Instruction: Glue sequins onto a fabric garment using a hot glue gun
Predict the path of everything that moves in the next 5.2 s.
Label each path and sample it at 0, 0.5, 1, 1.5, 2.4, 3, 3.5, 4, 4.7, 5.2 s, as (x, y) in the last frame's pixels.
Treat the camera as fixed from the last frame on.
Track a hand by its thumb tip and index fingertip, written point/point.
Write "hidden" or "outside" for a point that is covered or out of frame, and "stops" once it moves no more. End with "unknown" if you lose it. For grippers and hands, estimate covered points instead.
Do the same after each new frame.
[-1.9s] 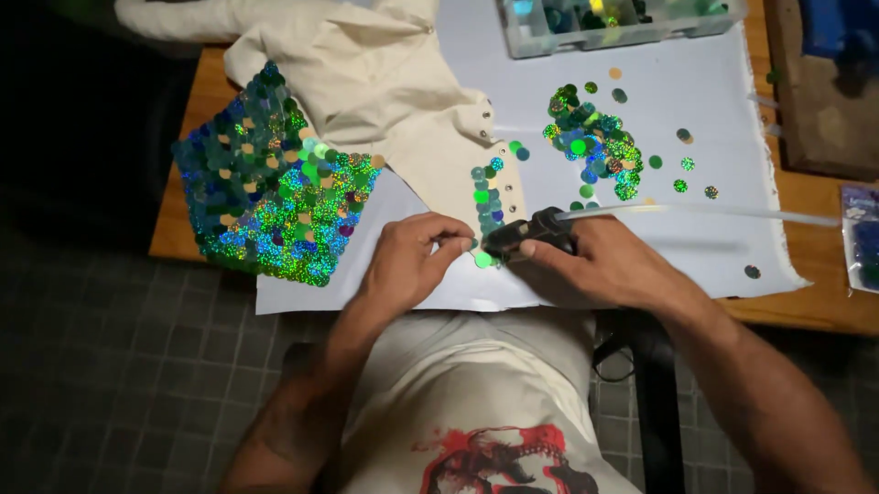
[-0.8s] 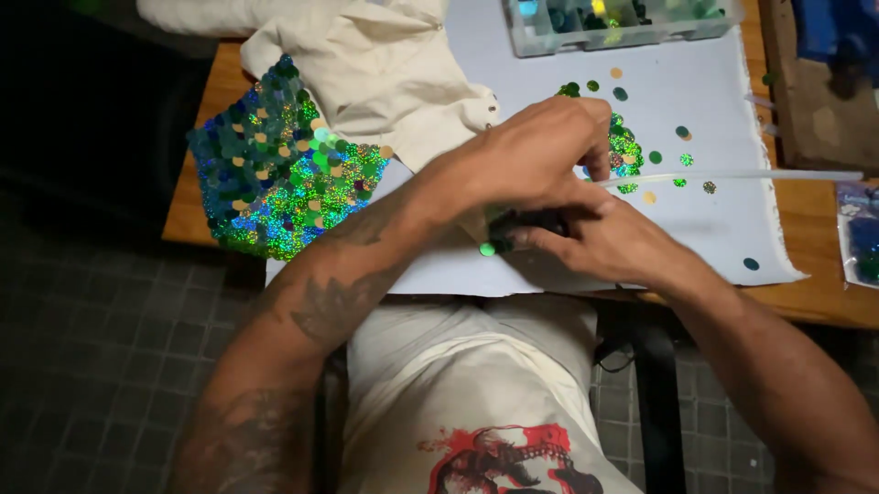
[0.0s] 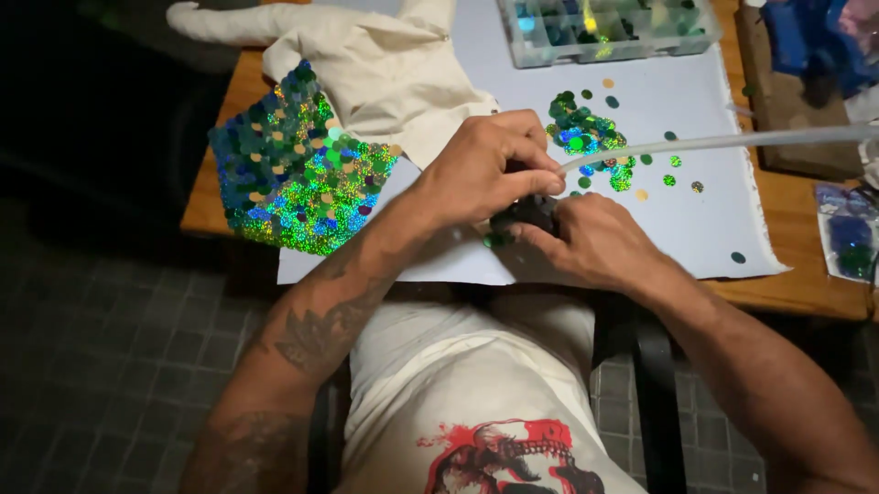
black hot glue gun: (527, 214) (550, 239) (547, 227) (559, 236) (562, 238) (563, 234) (553, 229) (544, 226) (584, 216) (584, 207)
long translucent glue stick: (717, 141) (698, 224) (704, 302) (704, 285) (714, 282) (709, 274) (692, 249) (682, 248) (688, 239) (681, 236)
left hand: (562, 185)/(560, 174) (570, 217)/(562, 200) (592, 230)/(592, 216) (562, 219)/(567, 208) (555, 226)/(558, 222) (553, 222)/(555, 220) (553, 219)/(553, 214) (553, 218)/(556, 213) (484, 214)/(493, 194) (479, 210)/(482, 202)
right hand: (516, 227)/(568, 247) (530, 249)/(553, 240) (558, 253)/(566, 227) (575, 258)/(578, 239) (574, 260)/(576, 248) (575, 257)/(575, 249) (572, 246)/(571, 240) (577, 248)/(576, 248) (581, 223)/(570, 242) (584, 210)/(569, 232)

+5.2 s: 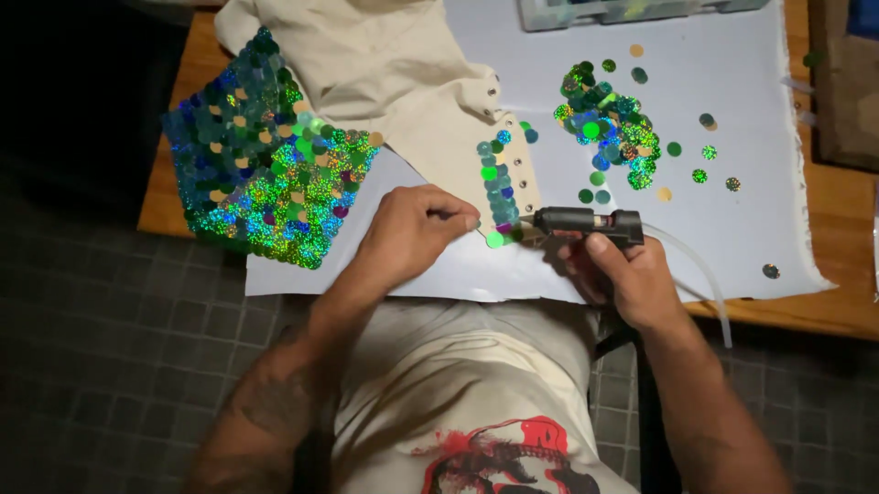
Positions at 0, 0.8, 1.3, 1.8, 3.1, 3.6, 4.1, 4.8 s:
black hot glue gun: (591, 225) (597, 227) (604, 226) (599, 224) (620, 245) (608, 248) (605, 247) (631, 240)
long translucent glue stick: (705, 272) (714, 276) (715, 277) (713, 278) hidden (779, 304) (766, 334) (786, 350)
left hand: (469, 222)/(473, 212) (485, 222)/(484, 219) (487, 226)/(483, 221) (481, 207)/(482, 201) (659, 268)/(708, 292) (675, 256)/(722, 276) (733, 302)/(725, 285) (729, 332)/(745, 294)
right hand: (590, 230)/(572, 251) (593, 237)/(576, 253) (605, 239)/(582, 248) (593, 237)/(580, 253) (631, 250)/(598, 243) (623, 243)/(603, 242) (625, 240)/(608, 242) (633, 246)/(608, 253)

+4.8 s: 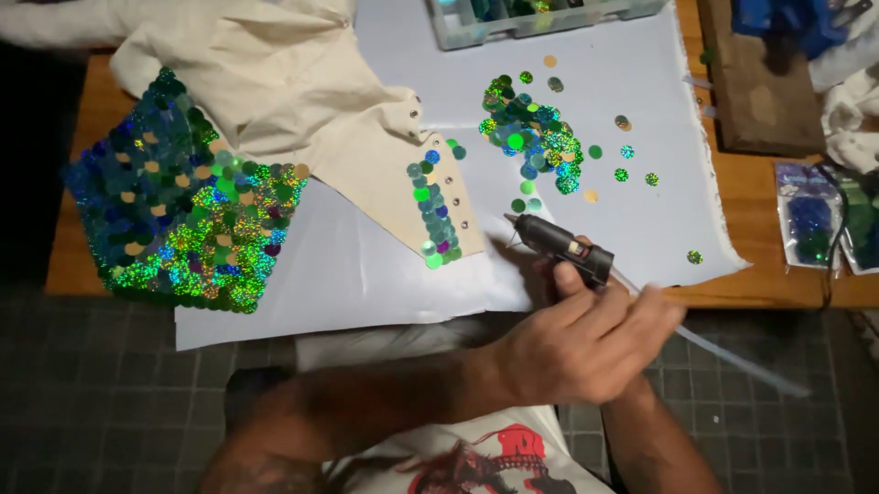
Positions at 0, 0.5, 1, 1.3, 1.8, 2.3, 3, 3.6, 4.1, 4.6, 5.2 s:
black hot glue gun: (563, 248) (560, 261) (547, 247) (547, 245) (544, 252) (545, 261) (524, 217) (523, 241) (479, 259) (463, 252) (458, 249)
long translucent glue stick: (706, 343) (640, 294) (613, 307) (601, 278) (593, 290) (611, 289) (624, 266) (680, 317) (644, 272) (603, 243) (594, 231)
left hand: (649, 337)/(662, 296) (579, 308)/(546, 275) (564, 285)/(543, 272) (557, 290)/(552, 264) (567, 293)/(552, 279) (567, 302)/(551, 288) (549, 259)/(545, 235) (550, 289)/(508, 248) (532, 298)/(506, 279) (513, 285)/(502, 272) (505, 278)/(500, 272)
right hand: (566, 255)/(545, 263) (599, 279)/(559, 221) (608, 281)/(607, 271) (601, 288)/(592, 275) (604, 288)/(586, 289) (594, 302)/(596, 262) (566, 319)/(595, 285) (573, 265)/(584, 260) (522, 264)/(531, 252) (498, 246)/(503, 236) (494, 240)/(499, 229)

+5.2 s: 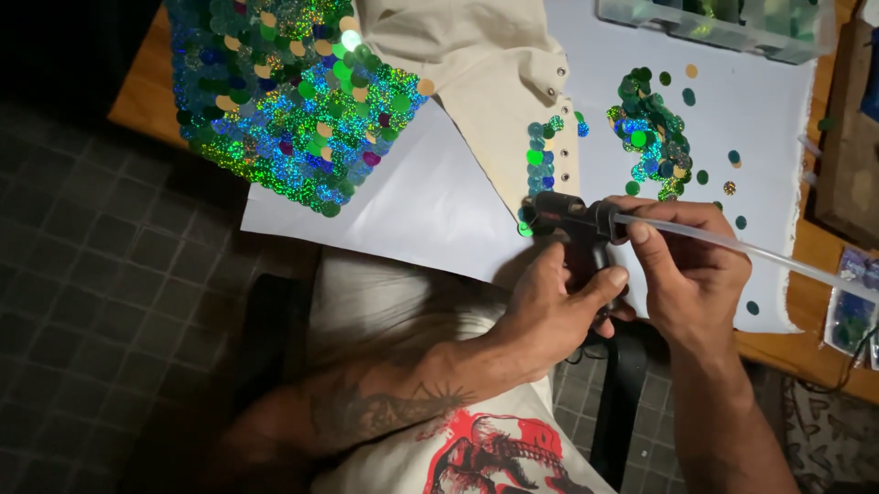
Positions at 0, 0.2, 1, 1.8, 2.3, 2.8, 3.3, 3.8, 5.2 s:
black hot glue gun: (574, 224) (572, 223) (569, 222) (595, 222) (546, 229) (480, 189) (477, 189) (481, 189) (517, 215)
long translucent glue stick: (755, 251) (757, 252) (753, 254) (771, 324) (623, 363) (528, 287) (526, 296) (544, 325) (562, 338)
round blue sequin: (582, 129) (582, 129) (582, 129) (582, 129) (582, 129) (584, 134) (557, 185) (526, 202) hidden
left hand: (622, 268)/(607, 260) (620, 268)/(609, 255) (617, 272)/(605, 264) (622, 288)/(593, 242) (567, 291)/(553, 254) (498, 249)/(496, 206) (492, 242)/(489, 204) (498, 244)/(492, 202) (528, 272)/(510, 210)
right hand: (639, 226)/(648, 218) (634, 226)/(645, 219) (627, 228)/(637, 222) (660, 252)/(674, 249) (598, 320)/(624, 280) (591, 143)/(596, 120) (565, 189)/(564, 190) (535, 195)/(539, 198) (557, 272)/(560, 216)

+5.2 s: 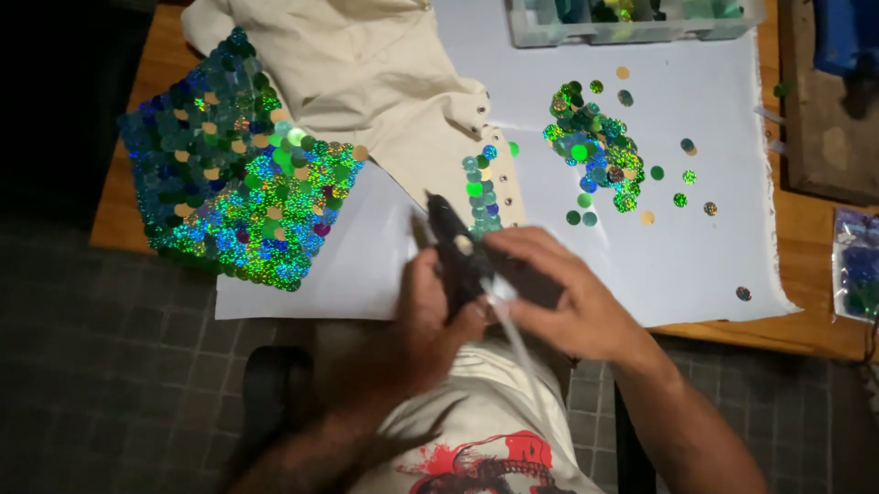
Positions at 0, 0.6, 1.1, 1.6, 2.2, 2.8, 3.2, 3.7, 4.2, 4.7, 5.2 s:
black hot glue gun: (460, 250) (563, 242) (528, 231) (526, 232) (533, 228) (560, 236) (505, 277) (456, 282) (419, 263) (406, 247) (404, 244)
long translucent glue stick: (525, 364) (662, 349) (684, 326) (682, 329) (695, 325) (683, 352) (559, 376) (524, 386) hidden hidden hidden
round green sequin: hidden hidden hidden hidden hidden hidden hidden hidden (575, 105) (567, 89) (472, 209)
left hand: (480, 303)/(453, 246) (581, 385)/(573, 347) (626, 282)/(646, 262) (586, 285)/(594, 267) (575, 282)/(584, 268) (564, 333)/(583, 320) (491, 347)/(483, 286) (483, 332)/(478, 293) (453, 311)/(441, 268) (431, 299)/(428, 272) (432, 294)/(424, 273)
right hand: (496, 304)/(488, 249) (545, 280)/(531, 255) (619, 275)/(698, 269) (589, 248)/(636, 221) (573, 243)/(596, 212) (559, 275)/(577, 248) (500, 325)/(490, 263) (558, 291)/(539, 236) (586, 130)/(591, 141) (565, 103)/(569, 105) (477, 209)/(477, 208)

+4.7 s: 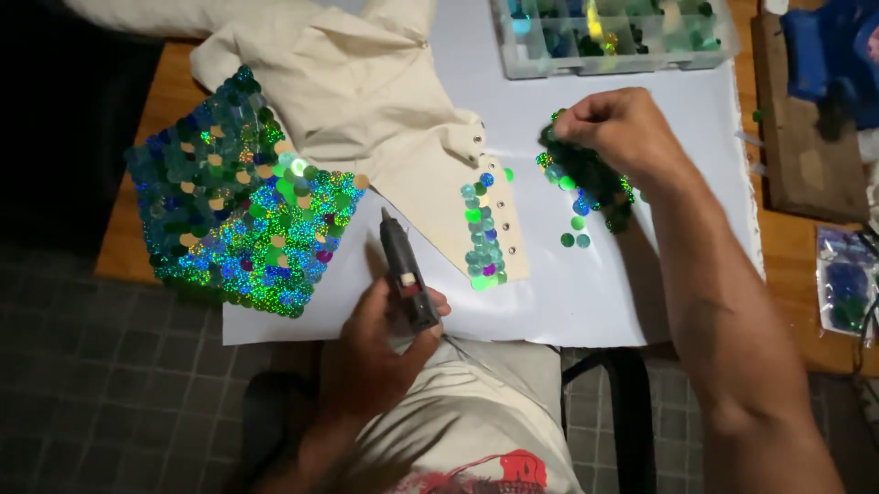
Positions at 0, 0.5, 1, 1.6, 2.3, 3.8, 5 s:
black hot glue gun: (408, 274) (405, 272) (406, 273) (402, 283) (413, 276) (452, 256) (440, 283)
long translucent glue stick: hidden hidden hidden hidden (531, 412) (579, 393) (411, 421)
round green sequin: (558, 121) (471, 235) (468, 248) stops
left hand: (433, 324)/(429, 298) (434, 320)/(426, 299) (434, 321)/(425, 300) (423, 334)/(425, 299) (445, 330)/(426, 283) (486, 307)/(442, 265) (433, 310)/(448, 303)
right hand: (556, 133)/(560, 135) (475, 235)/(474, 234) (464, 249)/(468, 240) (451, 393)/(447, 399) (543, 429)/(527, 400) (546, 361)/(559, 373) (439, 335)/(442, 330)

